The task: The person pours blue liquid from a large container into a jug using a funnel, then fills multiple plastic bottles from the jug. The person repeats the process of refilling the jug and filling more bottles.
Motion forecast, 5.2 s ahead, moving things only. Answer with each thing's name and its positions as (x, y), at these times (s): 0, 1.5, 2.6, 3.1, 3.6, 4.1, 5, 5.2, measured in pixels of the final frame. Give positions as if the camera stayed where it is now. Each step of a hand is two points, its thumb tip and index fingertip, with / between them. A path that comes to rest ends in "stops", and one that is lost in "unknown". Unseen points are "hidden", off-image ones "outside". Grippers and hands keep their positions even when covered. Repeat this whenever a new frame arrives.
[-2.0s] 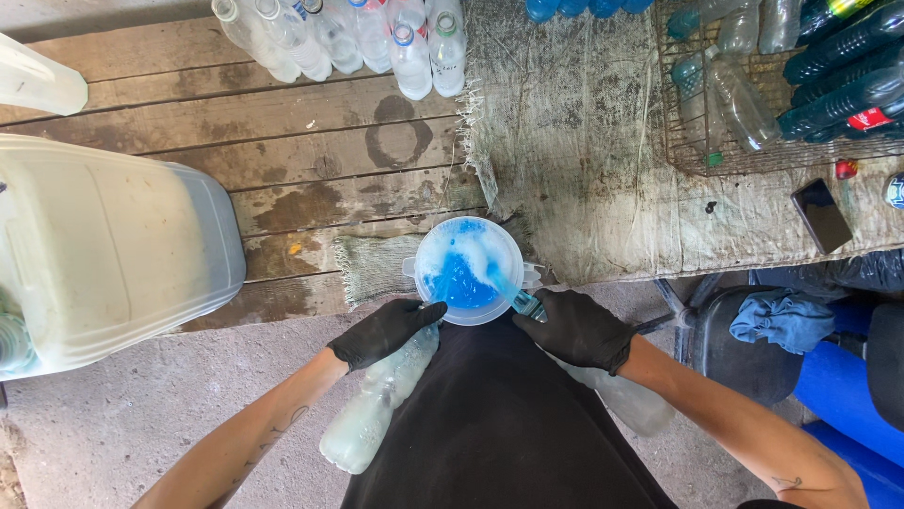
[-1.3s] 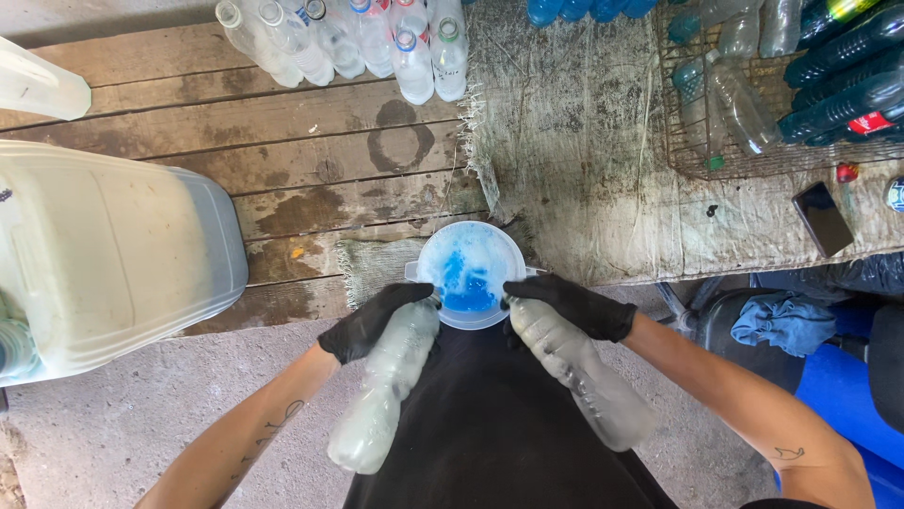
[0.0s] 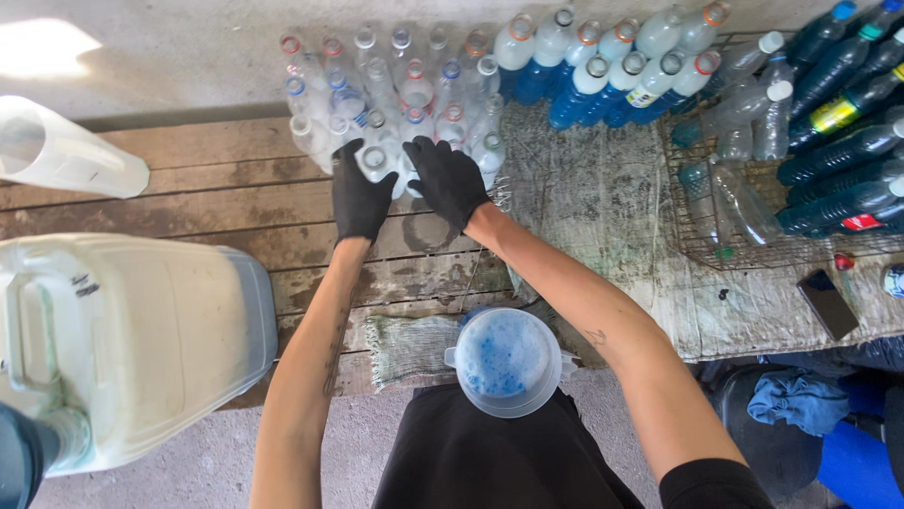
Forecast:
clear plastic bottle: (578, 95) (589, 168) (465, 423) (463, 432) (461, 434) stops
clear plastic bottle: (610, 91) (698, 187) (605, 420) (607, 432) (614, 438) (621, 446) (639, 470) (636, 467)
left hand: (393, 173)/(360, 139) (609, 183)/(576, 135) (490, 430)/(469, 383) (493, 422)/(475, 386) (495, 422)/(476, 388) (493, 422)/(474, 388) (495, 428)/(475, 390) (497, 430)/(474, 392)
right hand: (408, 183)/(406, 147) (673, 203)/(725, 163) (563, 424)/(587, 380) (559, 422)/(572, 378) (559, 422)/(565, 377) (563, 428)/(569, 381) (568, 409)/(561, 395) (562, 394)/(553, 401)

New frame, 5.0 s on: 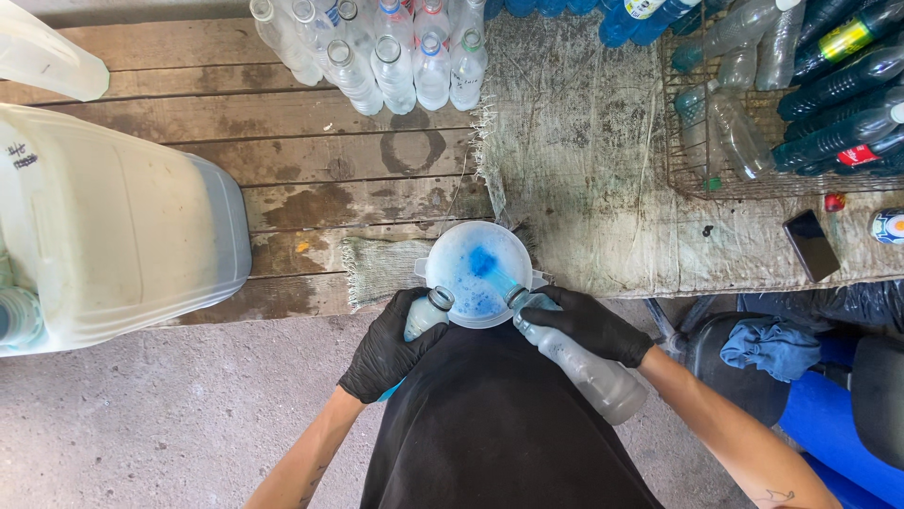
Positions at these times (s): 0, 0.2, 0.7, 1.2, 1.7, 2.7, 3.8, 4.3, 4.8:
clear plastic bottle: (411, 334) (411, 337) (404, 347) (395, 345) (377, 344) (361, 332) (270, 103) (278, 90) (278, 87)
clear plastic bottle: (582, 362) (579, 360) (578, 363) (577, 367) (577, 364) (576, 356) (293, 102) (313, 91) (313, 91)
left hand: (448, 327)/(431, 293) (449, 329)/(430, 295) (449, 324)/(430, 296) (446, 327)/(428, 295) (443, 331)/(428, 291) (420, 315)/(436, 289) (267, 107)/(227, 67) (280, 97)/(225, 40) (441, 305)/(428, 232)
right hand: (521, 310)/(519, 301) (516, 295)/(509, 306) (524, 318)/(512, 316) (539, 351)/(517, 317) (539, 343)/(517, 312) (513, 306)/(504, 301) (286, 116)/(270, 72) (293, 118)/(286, 70) (581, 253)/(553, 243)

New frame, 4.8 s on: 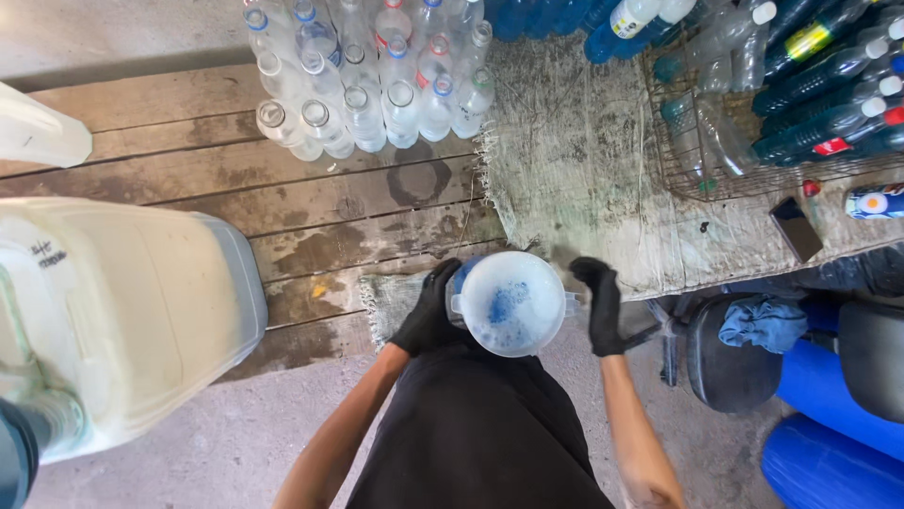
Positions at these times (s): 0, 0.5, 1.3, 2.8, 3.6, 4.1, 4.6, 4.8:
clear plastic measuring jug: (508, 301) (499, 300) (398, 324) (100, 375) (147, 343) (137, 352) (134, 353) (126, 360)
left hand: (478, 332)/(458, 261) (514, 343)/(485, 272) (391, 390)/(311, 344) outside (107, 415)/(143, 341) outside/(88, 349) outside/(59, 364) (157, 498)/(4, 400)
right hand: (611, 266)/(582, 258) (585, 264)/(570, 281) (495, 267)/(452, 309) (88, 300)/(101, 283) (66, 314)/(86, 308) (126, 283)/(136, 314) (133, 279)/(156, 324) (122, 286)/(141, 325)

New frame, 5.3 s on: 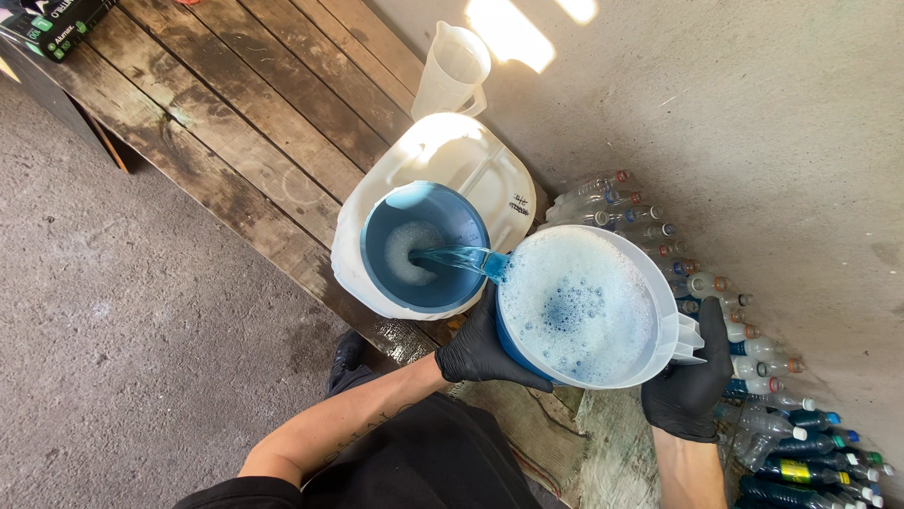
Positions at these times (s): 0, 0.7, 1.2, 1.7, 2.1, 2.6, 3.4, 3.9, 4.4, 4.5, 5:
left hand: (540, 386)/(513, 260) (530, 385)/(522, 278) (537, 398)/(501, 273) (537, 401)/(505, 275) (526, 382)/(519, 279) (540, 399)/(514, 278) (496, 289)/(560, 316) (499, 287)/(567, 320) (508, 309)/(559, 308) (516, 339)/(546, 295) (500, 287)/(569, 318)
right hand: (713, 307)/(688, 329) (709, 308)/(673, 303) (707, 308)/(687, 335) (709, 313)/(686, 329) (708, 315)/(676, 324) (710, 312)/(694, 349) (709, 304)/(695, 320) (712, 304)/(693, 324) (714, 308)/(706, 303) (715, 310)/(708, 298) (714, 307)/(700, 297)

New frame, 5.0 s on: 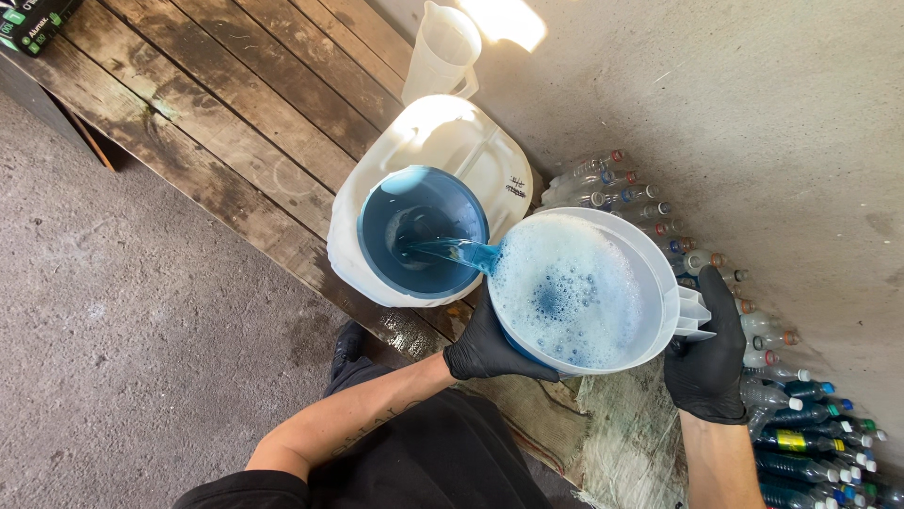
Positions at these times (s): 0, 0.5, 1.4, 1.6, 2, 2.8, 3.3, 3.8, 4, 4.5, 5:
left hand: (495, 271)/(565, 299) (496, 270)/(566, 298) (499, 272)/(567, 297) (501, 270)/(568, 298) (504, 269)/(573, 303) (501, 275)/(560, 297) (505, 278)/(562, 298) (509, 294)/(560, 295) (511, 299)/(559, 296) (529, 353)/(547, 283) (524, 335)/(553, 287)
right hand: (709, 282)/(695, 273) (708, 278)/(696, 280) (688, 308)/(712, 270) (707, 290)/(705, 269) (715, 287)/(710, 265) (697, 307)/(714, 272) (719, 287)/(713, 266) (718, 285)/(708, 269) (711, 297)/(714, 268) (728, 272)/(682, 277) (727, 274)/(672, 277)

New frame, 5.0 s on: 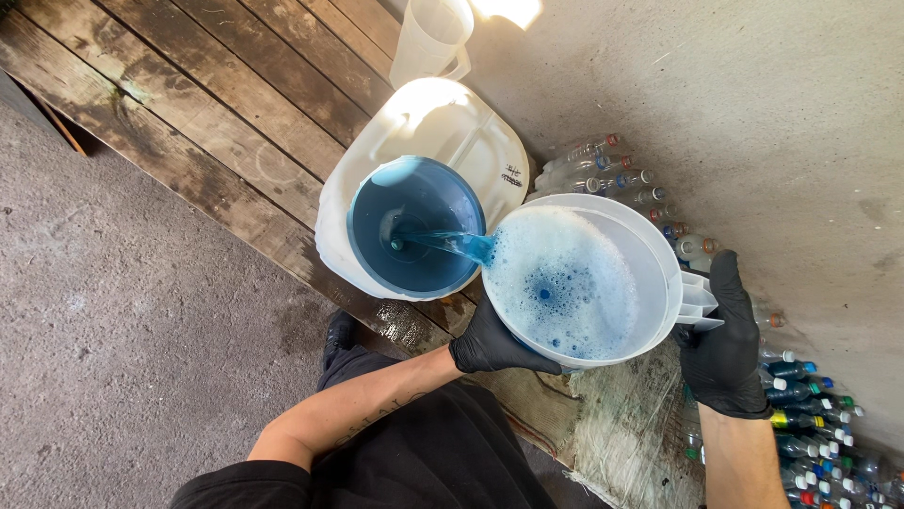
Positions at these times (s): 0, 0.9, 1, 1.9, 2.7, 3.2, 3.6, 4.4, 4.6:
left hand: (519, 327)/(548, 276) (501, 272)/(566, 295) (501, 276)/(564, 293) (553, 367)/(529, 269) (560, 358)/(532, 264) (562, 357)/(528, 258) (563, 355)/(526, 256) (562, 353)/(542, 260) (559, 353)/(532, 257)
right hand: (726, 262)/(669, 266) (724, 259)/(670, 270) (724, 259)/(671, 271) (746, 253)/(675, 267) (769, 244)/(685, 253) (770, 237)/(687, 245) (767, 232)/(686, 243) stops

